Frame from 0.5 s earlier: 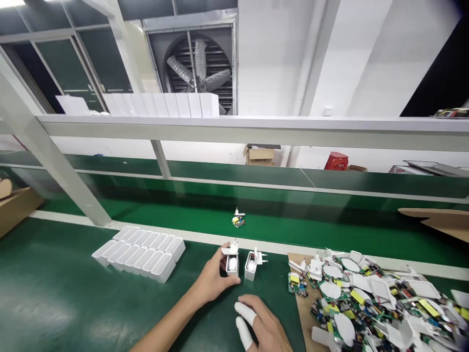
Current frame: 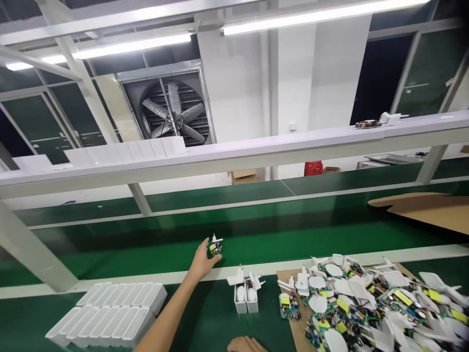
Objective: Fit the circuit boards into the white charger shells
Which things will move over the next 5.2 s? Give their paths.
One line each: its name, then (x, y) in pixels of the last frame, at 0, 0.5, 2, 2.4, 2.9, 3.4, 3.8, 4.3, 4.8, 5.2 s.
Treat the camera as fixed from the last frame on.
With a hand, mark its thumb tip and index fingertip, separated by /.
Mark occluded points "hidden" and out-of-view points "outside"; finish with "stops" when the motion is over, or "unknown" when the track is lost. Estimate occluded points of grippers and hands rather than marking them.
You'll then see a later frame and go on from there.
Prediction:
circuit board with plug cap: (226, 273) (203, 314) outside (212, 348) (210, 345) (209, 346) (210, 344) (210, 339) (210, 338) (214, 337)
white charger shell: (137, 328) (137, 328) (207, 336) (211, 350) (216, 346) (218, 349) stops

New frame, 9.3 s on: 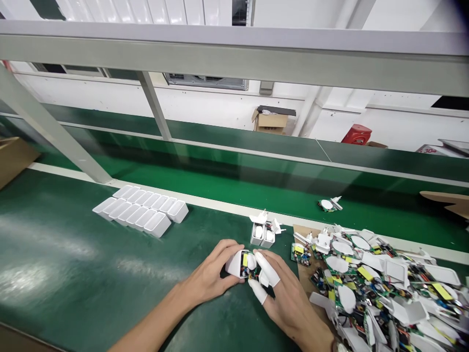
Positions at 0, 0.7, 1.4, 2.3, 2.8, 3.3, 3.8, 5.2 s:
circuit board with plug cap: (248, 264) (246, 259) (240, 261) (239, 261) (239, 261) hidden hidden hidden
white charger shell: (236, 264) (243, 263) (240, 265) (239, 262) (239, 264) (239, 277) (237, 270) (248, 231)
circuit board with plug cap: (327, 205) (327, 205) (327, 205) (327, 205) (327, 205) (327, 205) (327, 205) (217, 199)
left hand: (239, 275)/(244, 249) (236, 272)/(247, 249) (238, 278)/(237, 234) (238, 267)/(233, 230) (237, 265)/(236, 234) (250, 299)/(236, 253) (244, 283)/(236, 248) (209, 191)/(215, 200)
right hand: (262, 281)/(256, 256) (261, 275)/(253, 257) (252, 275)/(241, 265) (253, 275)/(241, 262) (250, 275)/(243, 261) (250, 268)/(239, 266) (250, 267)/(244, 259) unknown

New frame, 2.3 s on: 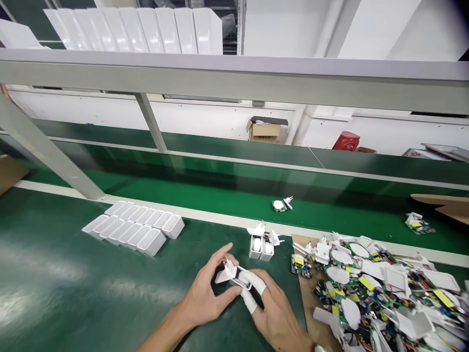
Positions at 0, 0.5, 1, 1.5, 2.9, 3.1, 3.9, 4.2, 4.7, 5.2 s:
white charger shell: (239, 280) (239, 281) (239, 296) (236, 289) (246, 244) stops
circuit board with plug cap: (279, 205) (279, 205) (279, 205) (279, 205) (214, 213) (224, 287) (235, 321) (229, 315) (238, 278) (243, 279)
white charger shell: (173, 226) (173, 226) (173, 226) (173, 226) (173, 226) (173, 226) (225, 266) (227, 269) (229, 273) (232, 274)
left hand: (238, 285)/(232, 245) (237, 283)/(235, 248) (251, 321)/(235, 271) (245, 303)/(234, 265) (205, 205)/(212, 213) (215, 250)/(212, 267) (233, 293)/(225, 260) (227, 289)/(231, 252) (228, 283)/(239, 253) (229, 284)/(242, 256)

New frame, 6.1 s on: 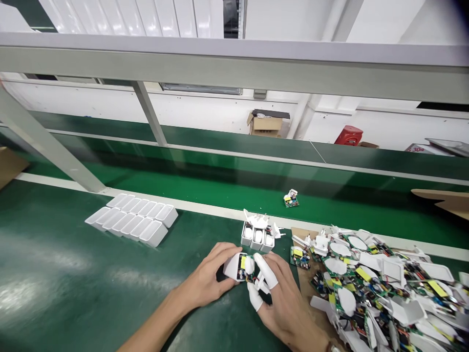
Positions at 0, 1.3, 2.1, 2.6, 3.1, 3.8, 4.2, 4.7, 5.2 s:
white charger with open plug cap: (268, 242) (268, 242) (268, 242) (268, 242) (268, 242) (268, 242) (268, 242) (268, 242) (253, 239)
white charger with open plug cap: (258, 239) (258, 239) (258, 239) (258, 239) (258, 239) (258, 239) (258, 239) (258, 239) (246, 231)
white charger shell: (247, 236) (247, 236) (247, 236) (247, 236) (247, 236) (247, 236) (247, 236) (247, 236) (241, 223)
white charger shell: (234, 267) (240, 271) (238, 274) (246, 283) (240, 271) (235, 227) (235, 227) (235, 227) (237, 215)
circuit board with plug cap: (291, 199) (291, 199) (291, 199) (291, 199) (291, 199) (291, 199) (218, 187) (209, 212) (201, 238)
left hand: (234, 276)/(243, 251) (230, 286)/(228, 234) (229, 262)/(234, 244) (250, 307)/(237, 268) (243, 286)/(236, 254) (231, 215)/(230, 194) (220, 192)/(216, 184) (237, 242)/(229, 208) (259, 249)/(233, 201)
right hand: (260, 283)/(255, 256) (253, 286)/(239, 276) (245, 286)/(238, 273) (254, 276)/(242, 274) (247, 283)/(245, 260) (271, 271)/(261, 258) (274, 262)/(270, 248) (278, 262)/(274, 248) (269, 273)/(260, 262)

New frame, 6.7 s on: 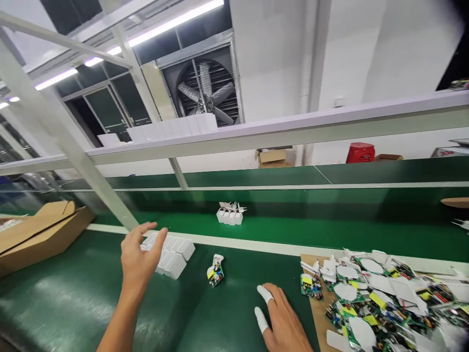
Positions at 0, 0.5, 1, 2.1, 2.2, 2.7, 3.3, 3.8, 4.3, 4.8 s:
circuit board with plug cap: (215, 273) (213, 276) (257, 278) (248, 281) (247, 281) (249, 285) (249, 282) (250, 282) (250, 285) (247, 283)
white charger shell: (174, 265) (197, 268) (232, 276) (238, 280) (240, 282) (242, 286) (243, 285) (243, 285) (248, 291) (247, 288)
left hand: (164, 230)/(157, 224) (190, 276)/(189, 280) (228, 288)/(226, 287) (236, 289)/(241, 260) (238, 289)/(243, 262) (240, 290)/(247, 267) (241, 289)/(248, 269) (243, 290)/(249, 268) (247, 304)/(253, 273) (242, 295)/(237, 253)
right hand: (265, 309)/(256, 289) (219, 288)/(210, 276) (279, 286)/(277, 265) (264, 294)/(256, 274) (262, 296)/(255, 274) (263, 300)/(257, 272) (262, 298)/(254, 271) (262, 299)/(256, 270) (261, 297)/(255, 277) (259, 298)/(247, 284)

